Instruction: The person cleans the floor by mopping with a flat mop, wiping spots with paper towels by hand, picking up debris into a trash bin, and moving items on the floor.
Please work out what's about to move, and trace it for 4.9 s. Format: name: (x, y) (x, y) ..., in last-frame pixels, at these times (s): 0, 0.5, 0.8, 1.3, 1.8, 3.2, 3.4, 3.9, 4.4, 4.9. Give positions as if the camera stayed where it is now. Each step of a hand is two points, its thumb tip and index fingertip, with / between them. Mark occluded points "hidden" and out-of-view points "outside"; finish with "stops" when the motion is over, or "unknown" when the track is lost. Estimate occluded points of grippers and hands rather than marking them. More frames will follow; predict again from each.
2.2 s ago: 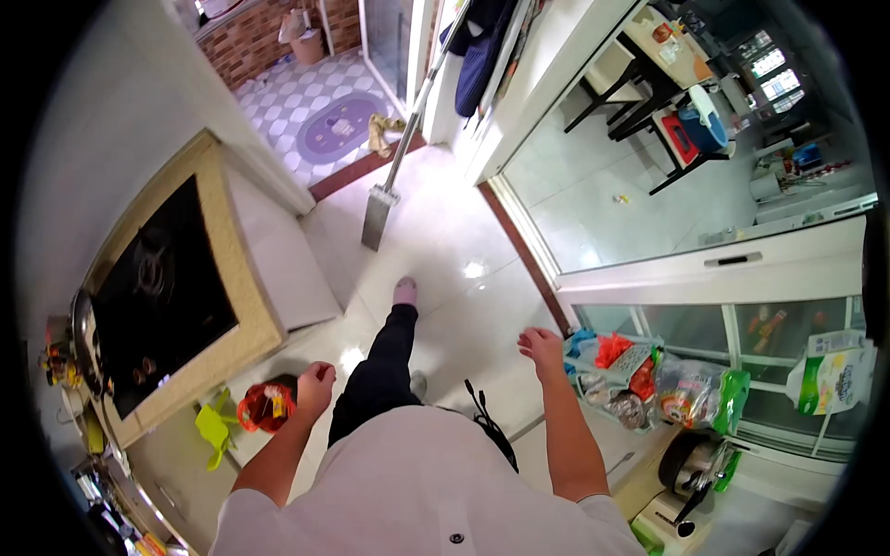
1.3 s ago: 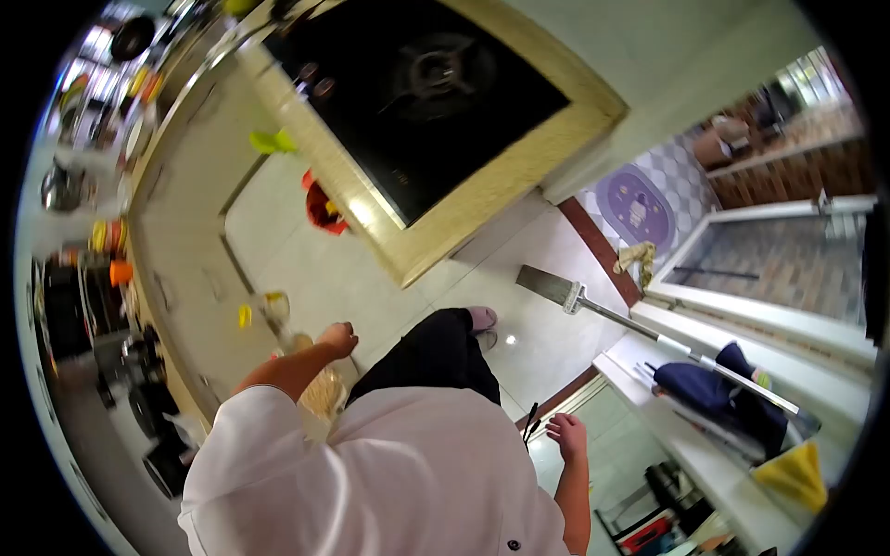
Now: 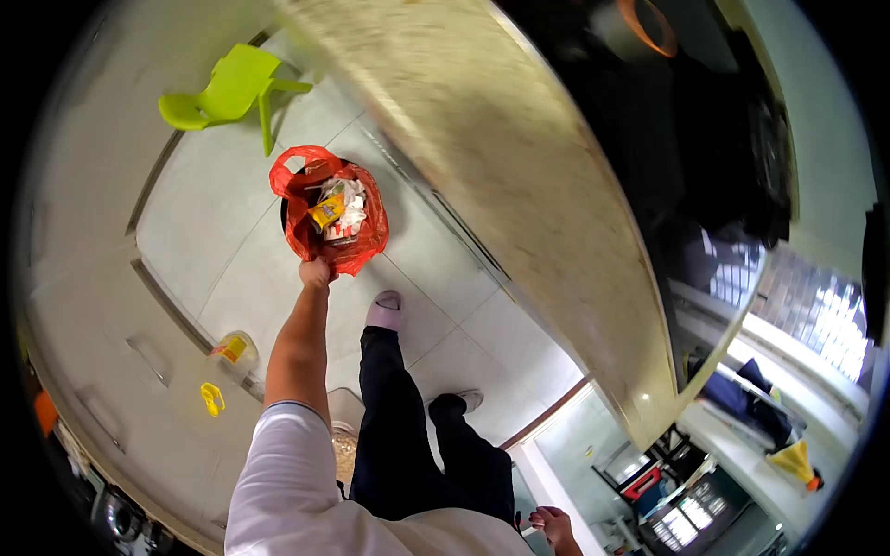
black trash bin with red bag: (332, 213) (463, 388) (572, 467) (641, 504) (642, 483) (630, 405) stops
left hand: (323, 256)/(321, 251) (400, 389)/(392, 392) (543, 462)/(537, 462) (642, 486)/(637, 482) (738, 479)/(746, 474) (717, 512)/(732, 504) (644, 537)/(647, 531) (471, 547)/(469, 544) (465, 532)/(467, 527) (395, 489)/(399, 481)
right hand: (540, 510)/(536, 511) (528, 521)/(521, 522) (530, 538)/(521, 538) (619, 522)/(609, 517) (628, 486)/(630, 482) (617, 478)/(612, 476) (631, 489)/(628, 486) (630, 485)/(626, 476) (438, 508)/(443, 491) (347, 474)/(334, 459)

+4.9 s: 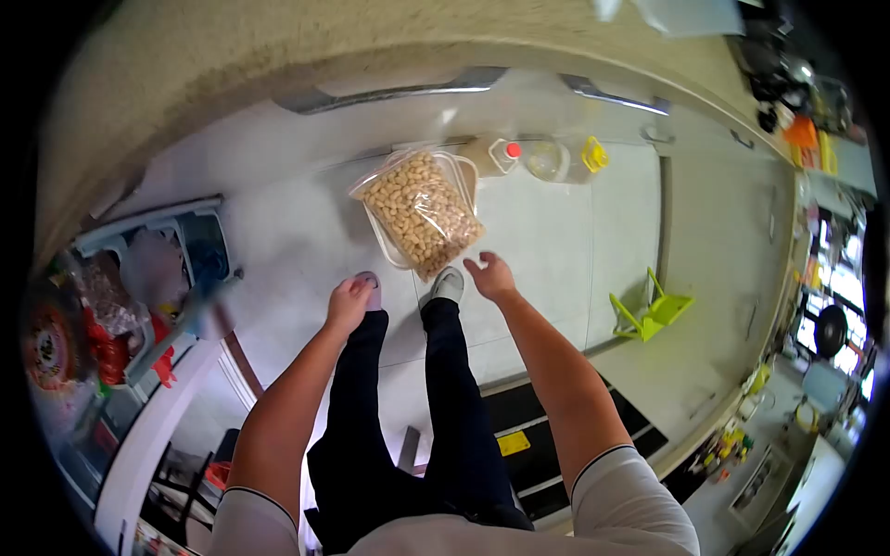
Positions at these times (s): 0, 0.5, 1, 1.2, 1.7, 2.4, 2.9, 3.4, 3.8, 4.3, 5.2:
bag of peanuts with plastic tub: (420, 211) (421, 215) (431, 211) (437, 209) (368, 224) (242, 240) stops
oil bottle with red cap: (492, 156) (492, 156) (492, 156) (492, 156) (492, 156) (492, 156) (451, 161) (304, 186) (297, 187) stops
clear oil jug with yellow cap: (563, 158) (563, 158) (563, 158) (563, 158) (563, 158) (563, 158) (563, 158) (563, 158) (563, 158) (567, 160) (441, 185)
left hand: (369, 283)/(364, 282) (418, 222)/(400, 213) (415, 222)/(396, 205) (420, 222)/(394, 188) (351, 247)/(313, 228) (230, 286)/(211, 282) (349, 394)/(335, 386) (328, 396)/(319, 390) (340, 395)/(333, 390) (381, 388)/(372, 384) (361, 391)/(351, 390)
right hand: (464, 261)/(482, 252) (451, 229)/(466, 220) (448, 228)/(463, 214) (451, 230)/(469, 218) (377, 233)/(402, 213) (494, 182)/(519, 163) (437, 168)/(441, 171) (287, 194)/(291, 194) (311, 207)/(317, 190) (574, 158)/(588, 149) (424, 222)/(432, 207)

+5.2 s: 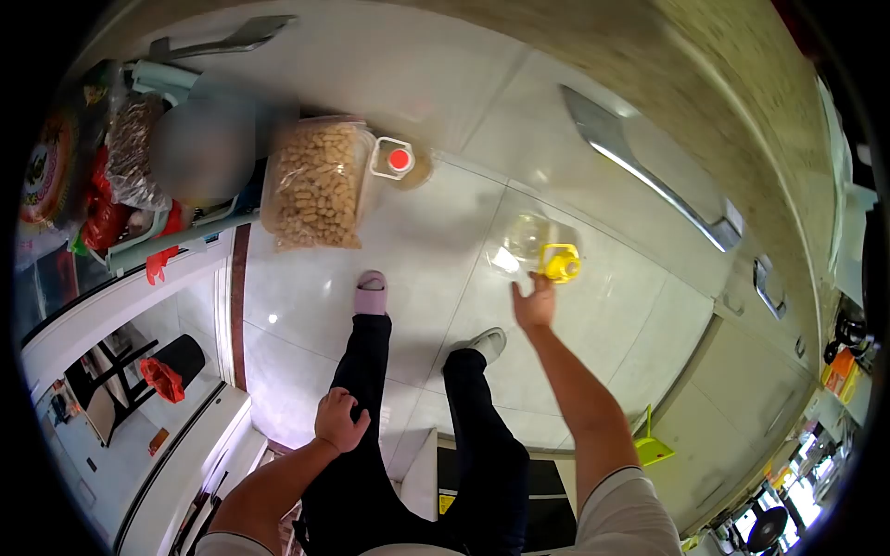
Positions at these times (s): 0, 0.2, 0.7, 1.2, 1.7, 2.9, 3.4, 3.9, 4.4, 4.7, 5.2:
clear oil jug with yellow cap: (540, 247) (466, 228) (396, 225) stops
small green plastic chair: (649, 445) (649, 445) (649, 445) (649, 445) (649, 445) (649, 445) (649, 445) (646, 450) (680, 387) (610, 314) (493, 228)
left hand: (364, 413)/(354, 407) (350, 412)/(340, 405) (330, 408)/(322, 402) (333, 406)/(325, 400) (349, 487)/(330, 462) (798, 422)/(800, 412) (814, 385)/(825, 383) (812, 368)/(823, 374) (804, 403)/(814, 397) (620, 470)/(616, 456) (539, 476)/(519, 445)
right hand: (517, 282)/(533, 272) (418, 265)/(434, 254) (336, 258)/(358, 241) (338, 294)/(357, 266) (577, 512)/(585, 507) (623, 553)/(614, 552) (662, 483)/(657, 479) (637, 460)/(640, 456) (680, 433)/(676, 426) (636, 370)/(629, 362) (553, 339)/(541, 329)

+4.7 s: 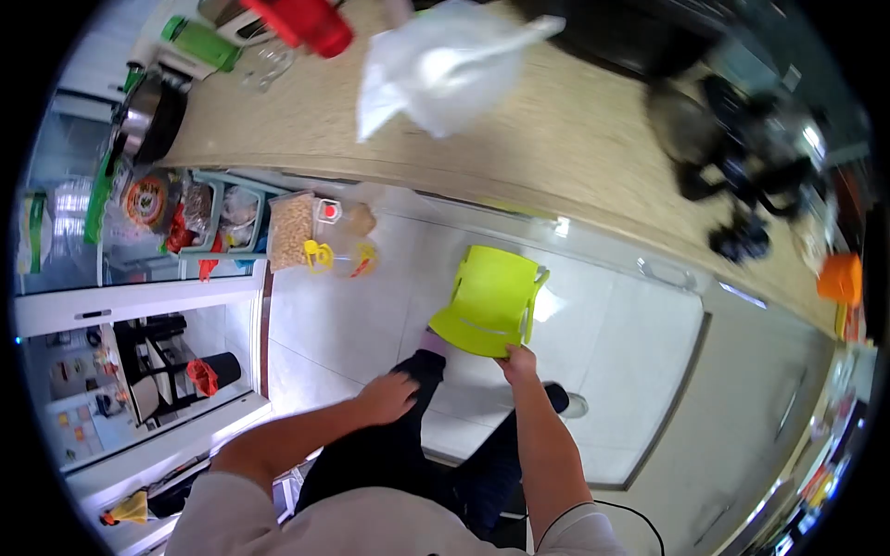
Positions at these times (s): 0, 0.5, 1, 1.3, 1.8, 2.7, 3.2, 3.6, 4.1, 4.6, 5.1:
small green plastic chair: (491, 300) (393, 246) (393, 246) (393, 246) (393, 246) (393, 246) (393, 246) (393, 246) (393, 246) hidden hidden
left hand: (418, 406)/(418, 392) (358, 395)/(352, 370) (370, 410)/(371, 387) outside/(528, 536) outside outside/(420, 546) (304, 524)/(309, 516) (313, 548)/(319, 545) (121, 529)/(110, 501) unknown
right hand: (509, 346)/(506, 340) (401, 307)/(402, 304) (566, 498)/(576, 491) outside outside (335, 544)/(340, 516) (238, 485)/(257, 454) (203, 435)/(225, 412) (253, 329)/(266, 320) (149, 331)/(159, 328) (139, 343)/(148, 341)

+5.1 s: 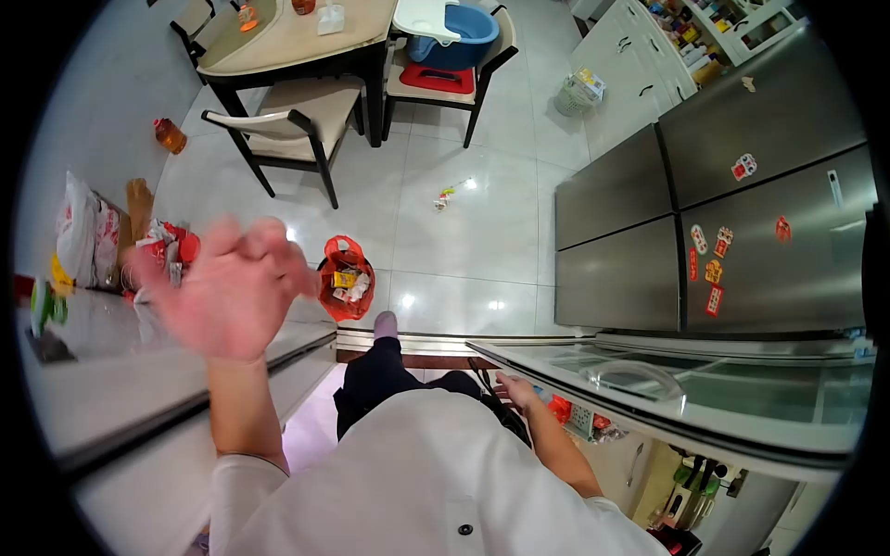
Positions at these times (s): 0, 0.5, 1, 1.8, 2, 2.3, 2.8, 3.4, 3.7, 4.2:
white paper towel: hidden hidden hidden outside (309, 6) outside (520, 14) (593, 129) (598, 151) (586, 169)
left hand: (157, 255)/(235, 255) (312, 212)/(326, 223) (394, 84)/(397, 92) outside outside outside (533, 23)/(529, 18) (544, 160)/(539, 167) (562, 230)/(564, 244) (563, 223)/(561, 235)
right hand: (497, 373)/(496, 382) (502, 294)/(511, 314) (581, 225)/(579, 235) (545, 182)/(547, 199) (546, 167)/(550, 181) (566, 154)/(567, 165) (553, 33)/(547, 38) (594, 120)/(588, 119) (603, 146)/(599, 149) (594, 163)/(595, 169)

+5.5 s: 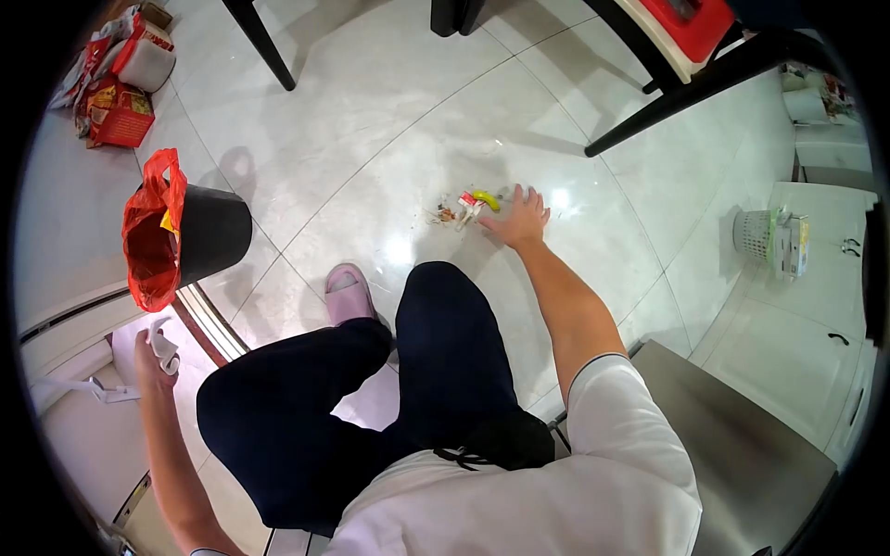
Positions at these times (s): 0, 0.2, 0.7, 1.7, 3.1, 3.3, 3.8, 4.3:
black trash bin with red bag: (181, 232) (181, 231) (223, 175) (315, 156) stops
white paper towel: (163, 345) (166, 320) (196, 258) (264, 273) (322, 374) (344, 382) (363, 395) (339, 404)
green pepper and wrapper scraps: (473, 204) (473, 204) (452, 201) (302, 159) (305, 188) stops
small pale scrap: hidden hidden hidden (428, 272) (455, 214) (490, 193) hidden hidden
left hand: (146, 322)/(160, 320) (149, 289)/(166, 296) (195, 231)/(200, 232) (285, 282)/(274, 278) (320, 402)/(309, 352) (338, 409)/(328, 360) (355, 424)/(338, 383) (336, 434)/(322, 382)
right hand: (483, 218)/(519, 187) (468, 229)/(509, 196) (439, 221)/(458, 195) (296, 187)/(291, 150) (451, 219)/(454, 214) (475, 202)/(476, 197) (292, 183)/(286, 132) (436, 213)/(450, 202)

